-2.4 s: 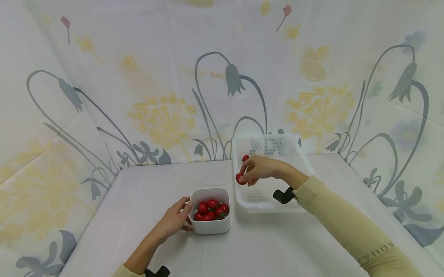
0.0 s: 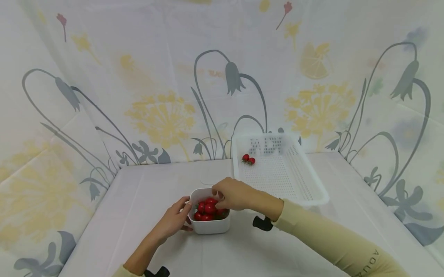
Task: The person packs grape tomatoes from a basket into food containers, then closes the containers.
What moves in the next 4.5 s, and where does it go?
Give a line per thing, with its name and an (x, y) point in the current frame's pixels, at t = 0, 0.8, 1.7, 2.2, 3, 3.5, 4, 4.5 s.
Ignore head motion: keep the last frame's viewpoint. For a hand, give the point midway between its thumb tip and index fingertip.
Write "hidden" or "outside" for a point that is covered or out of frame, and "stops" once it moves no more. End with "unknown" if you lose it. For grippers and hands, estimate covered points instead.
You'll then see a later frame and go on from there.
red grape tomato: (252, 161) hidden (252, 162) (257, 168) (252, 171) (248, 172) (245, 173) (244, 172)
right hand: (217, 201) (245, 163) (254, 163) (257, 167) (256, 173) (252, 175) (249, 176) (247, 175)

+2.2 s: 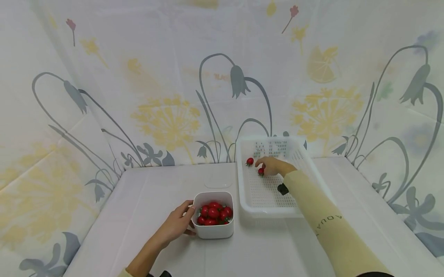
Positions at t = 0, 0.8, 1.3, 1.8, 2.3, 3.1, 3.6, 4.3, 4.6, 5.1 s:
red grape tomato: (262, 172) (257, 174) (252, 175) (249, 176) (248, 175) (247, 173) (243, 177) (229, 196) (220, 203) (216, 209)
right hand: (261, 171) (260, 176) (256, 179) (253, 179) (252, 179) (251, 177) (246, 181) (232, 200) (223, 206) (210, 214)

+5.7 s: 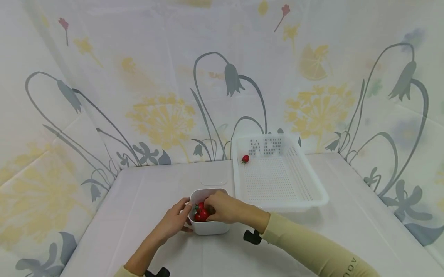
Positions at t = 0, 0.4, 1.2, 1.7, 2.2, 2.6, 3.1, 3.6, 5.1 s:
right hand: (207, 217) (212, 213) (234, 194) (246, 186) (255, 167) (253, 158) (253, 156) (246, 162) (245, 167)

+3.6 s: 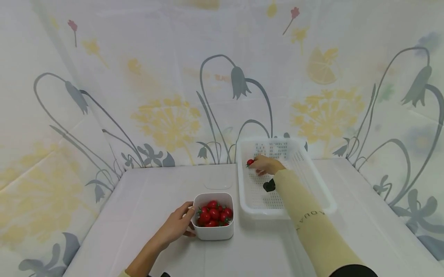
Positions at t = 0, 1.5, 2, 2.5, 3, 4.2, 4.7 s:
red grape tomato: (250, 162) (248, 170) (248, 174) (247, 175) (245, 178) (206, 203) (206, 205)
right hand: (251, 166) (249, 171) (250, 174) (250, 176) (247, 179) (208, 204) (207, 206)

